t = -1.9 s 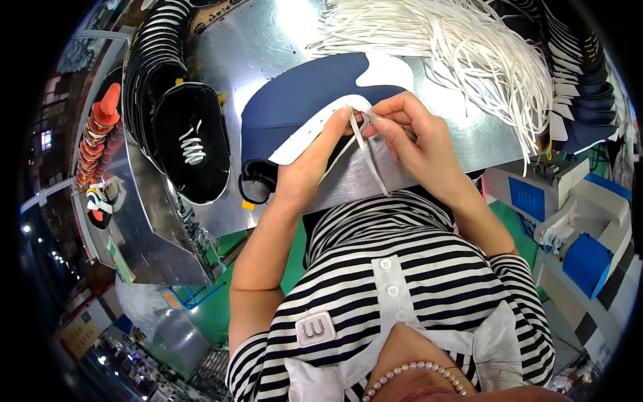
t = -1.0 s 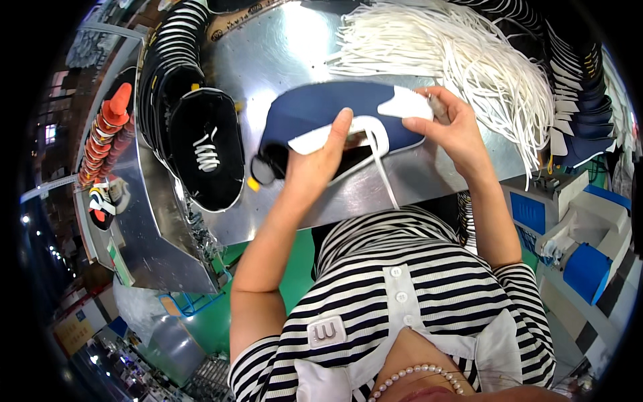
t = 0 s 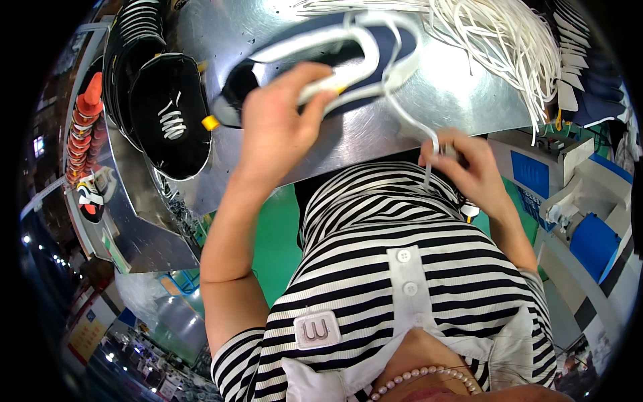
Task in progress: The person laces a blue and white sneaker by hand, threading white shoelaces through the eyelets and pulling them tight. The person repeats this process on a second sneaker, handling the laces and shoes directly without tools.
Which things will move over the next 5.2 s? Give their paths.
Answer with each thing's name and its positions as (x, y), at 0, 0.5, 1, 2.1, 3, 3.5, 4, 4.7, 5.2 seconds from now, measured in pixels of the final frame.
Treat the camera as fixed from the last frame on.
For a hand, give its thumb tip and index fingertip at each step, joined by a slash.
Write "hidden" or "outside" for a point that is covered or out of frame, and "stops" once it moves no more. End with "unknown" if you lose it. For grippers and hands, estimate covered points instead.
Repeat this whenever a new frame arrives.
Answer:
navy and white sneaker upper: (321, 65) (332, 69) (335, 72) (322, 46) (332, 57) (367, 60) (374, 54) (357, 62) (371, 67)
white shoelace: (400, 109) (364, 44) (364, 39) (377, 118) (375, 114) (420, 86) (420, 77) (407, 86) (436, 110)
small lacing awl: (449, 151) (389, 16) (402, 89) (443, 37) (440, 50) (460, 56) (447, 49) (427, 65) (414, 52)
left hand: (332, 92)/(327, 74) (364, 86)/(345, 78) (362, 67)/(342, 75) (345, 75)/(345, 71) (276, 53)/(277, 44) (356, 62)/(354, 53) (374, 77)/(358, 56) (382, 59)/(377, 59) (405, 85)/(389, 84)
right hand: (428, 161)/(424, 149) (361, 30)/(363, 19) (394, 90)/(397, 86) (407, 45)/(422, 31) (414, 50)/(422, 45) (446, 50)/(460, 49) (423, 47)/(418, 39) (417, 64)/(419, 57) (411, 56)/(413, 54)

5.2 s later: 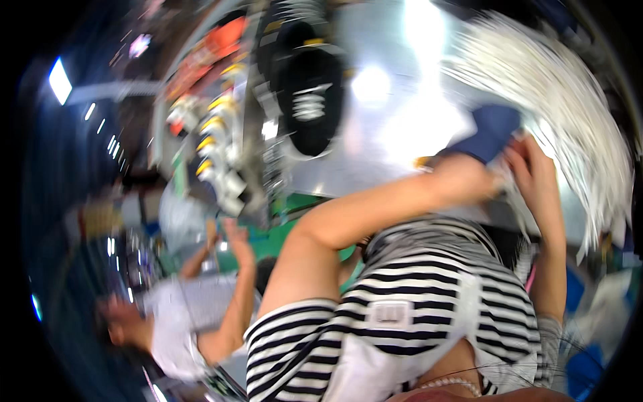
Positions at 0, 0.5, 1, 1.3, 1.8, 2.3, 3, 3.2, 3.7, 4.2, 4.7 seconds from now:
navy and white sneaker upper: (480, 146) (455, 140) (455, 147) (461, 144) (466, 150) (466, 152) (463, 161) (447, 160) (444, 158) (450, 154) (459, 151)
white shoelace: (514, 201) (492, 173) (383, 117) (494, 168) (486, 162) (486, 173) (488, 176) (473, 171) (471, 175) (466, 168) (479, 156)
small lacing awl: (516, 149) (511, 134) (505, 121) (511, 122) (493, 193) (491, 192) (526, 140) (493, 141) (489, 173) (478, 153) (496, 184)
left hand: (500, 172)/(488, 164) (484, 144)/(483, 131) (194, 151)/(197, 122) (467, 180)/(465, 174) (469, 178)/(458, 162) (467, 184)/(461, 167) (463, 200)/(462, 156) (466, 166)/(443, 125) (451, 156)/(441, 131) (455, 153)/(445, 127) (451, 164)/(440, 136)
right hand: (513, 150)/(515, 149) (505, 132)/(500, 122) (501, 124)/(507, 121) (509, 123)/(509, 116) (489, 194)/(492, 190) (482, 190)/(492, 184) (504, 139)/(496, 127) (471, 148)/(469, 144) (480, 170)/(487, 164) (474, 157)/(482, 148) (484, 190)/(498, 189)

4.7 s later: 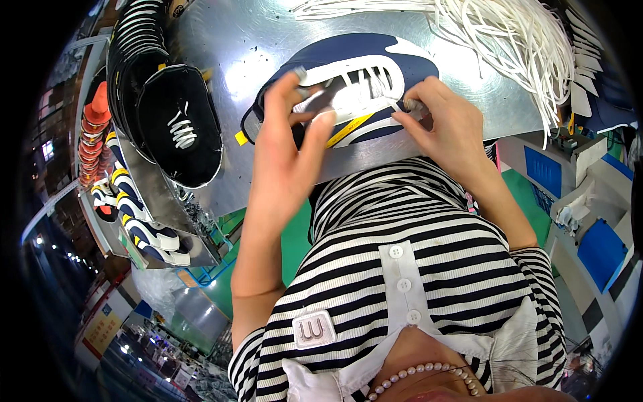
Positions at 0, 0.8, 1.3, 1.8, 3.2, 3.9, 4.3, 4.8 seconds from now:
navy and white sneaker upper: (344, 90) (320, 83) (313, 41) (338, 71) (342, 73) (335, 82) (344, 84) (330, 94)
white shoelace: (367, 84) (357, 101) (369, 78) (378, 61) (376, 63) (371, 118) (379, 95) (369, 82)
small lacing awl: (410, 105) (392, 192) (398, 164) (407, 51) (401, 100) hidden hidden (387, 36)
left hand: (333, 111)/(310, 86) (342, 92)/(330, 78) (351, 87)/(346, 68) (361, 84)/(355, 76) (376, 99)/(362, 92) (357, 114)/(360, 108) (367, 118)/(366, 111) (351, 79)/(322, 53)
right hand: (398, 117)/(415, 109) (397, 194)/(400, 184) (382, 178)/(378, 168) (379, 55)/(380, 44) (397, 99)/(404, 96) (382, 97)/(378, 85) unknown

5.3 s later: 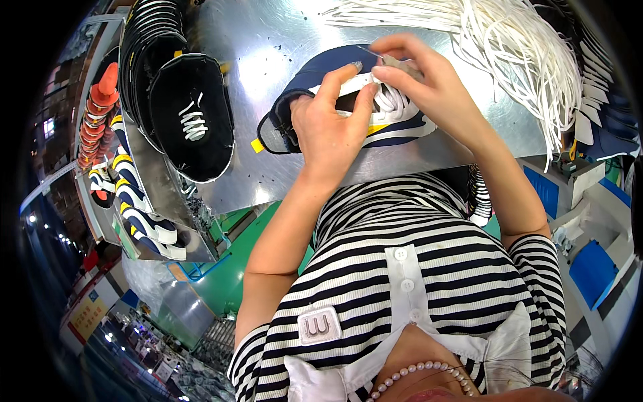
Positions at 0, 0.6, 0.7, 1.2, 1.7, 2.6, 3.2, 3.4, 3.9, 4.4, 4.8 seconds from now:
navy and white sneaker upper: (347, 100) (357, 110) (363, 113) (370, 113) (359, 103) (364, 101) (363, 102) (364, 100) (362, 101) (366, 126) (368, 126)
white shoelace: (390, 98) (388, 122) (384, 124) (389, 116) (382, 98) (387, 90) (385, 90) (386, 87) (389, 92) (383, 107) (383, 109)
small lacing awl: (398, 65) (421, 66) (425, 66) (443, 67) (385, 110) (410, 121) (414, 136) (414, 133) (447, 114) (415, 74) (409, 75)
left hand: (370, 90)/(352, 73) (371, 102)/(370, 76) (366, 105)/(366, 77) (355, 114)/(351, 76) (370, 102)/(357, 67) (362, 131)/(354, 112) (373, 119)/(351, 106) (373, 120)/(355, 104) (376, 131)/(371, 113) (352, 101)/(342, 102) (340, 96)/(335, 100)
right hand: (381, 70)/(379, 60) (376, 90)/(385, 81) (371, 91)/(382, 85) (416, 66)/(417, 54) (386, 104)/(378, 97) (384, 121)/(389, 118) (400, 131)/(405, 126) (400, 129)/(407, 128) (424, 118)/(427, 108) (400, 79)/(401, 73) (396, 81)/(401, 73)

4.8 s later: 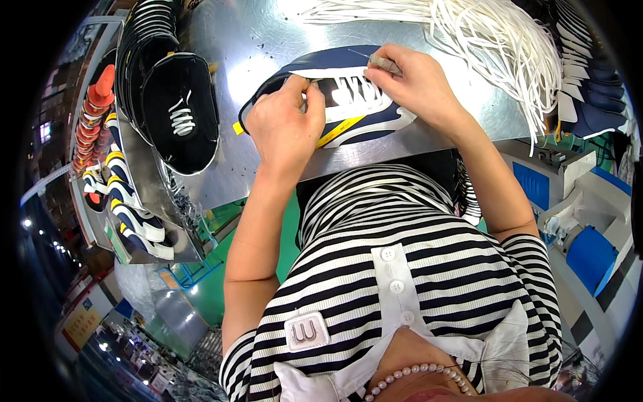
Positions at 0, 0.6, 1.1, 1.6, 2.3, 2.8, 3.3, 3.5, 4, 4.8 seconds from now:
navy and white sneaker upper: (334, 98) (328, 91) (270, 131) (178, 140) (163, 127) stops
white shoelace: (355, 91) (347, 85) (334, 106) (181, 136) (162, 132) stops
small lacing awl: (384, 64) (403, 65) (376, 55) (377, 71) (379, 90) (381, 98) (375, 88) (405, 83) outside (535, 45)
stack of sneaker uppers: hidden hidden hidden outside outside outside (214, 6) outside outside outside
navy and white sneaker upper: hidden hidden hidden hidden hidden hidden hidden hidden (256, 11) (281, 45)
left hand: (316, 86)/(312, 91) (315, 100)/(309, 95) (259, 153)/(276, 108) (206, 64)/(171, 88) (246, 34)/(206, 23) unknown
right hand: (371, 70)/(377, 64) (388, 70)/(392, 68) (362, 62)/(357, 66) (365, 74)/(366, 77) (367, 94)/(370, 88) (365, 104)/(368, 95) (360, 93)/(362, 86) (385, 78)/(386, 73) outside (530, 46)/(510, 31)

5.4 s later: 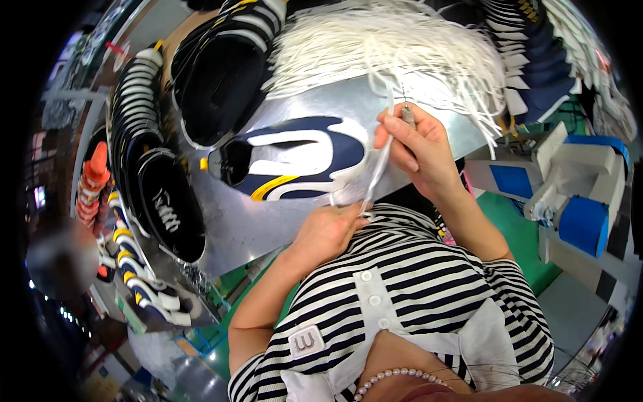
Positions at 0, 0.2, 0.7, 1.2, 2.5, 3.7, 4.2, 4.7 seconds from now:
small lacing awl: (407, 115) (359, 132) (342, 124) (342, 141) (373, 103) (404, 179) (329, 102) (359, 155)
navy and white sneaker upper: (289, 159) (281, 157) (284, 145) (277, 149) (284, 148) (294, 159) (301, 155) (304, 153)
white shoelace: (382, 156) (342, 179) (336, 167) (338, 181) (334, 186) (361, 151) (334, 145) (329, 139)
left hand: (361, 223)/(363, 206) (269, 181)/(258, 165) (291, 125)/(319, 131) (309, 139)/(317, 139) (291, 131)/(300, 134) (299, 171)/(292, 159) (323, 152)/(312, 154) (320, 141)/(310, 147)
right hand: (384, 120)/(375, 119) (345, 137)/(343, 138) (323, 130)/(320, 132) (322, 148)/(321, 152) (351, 117)/(355, 86) (384, 193)/(382, 187) (314, 117)/(312, 100) (346, 158)/(351, 154)

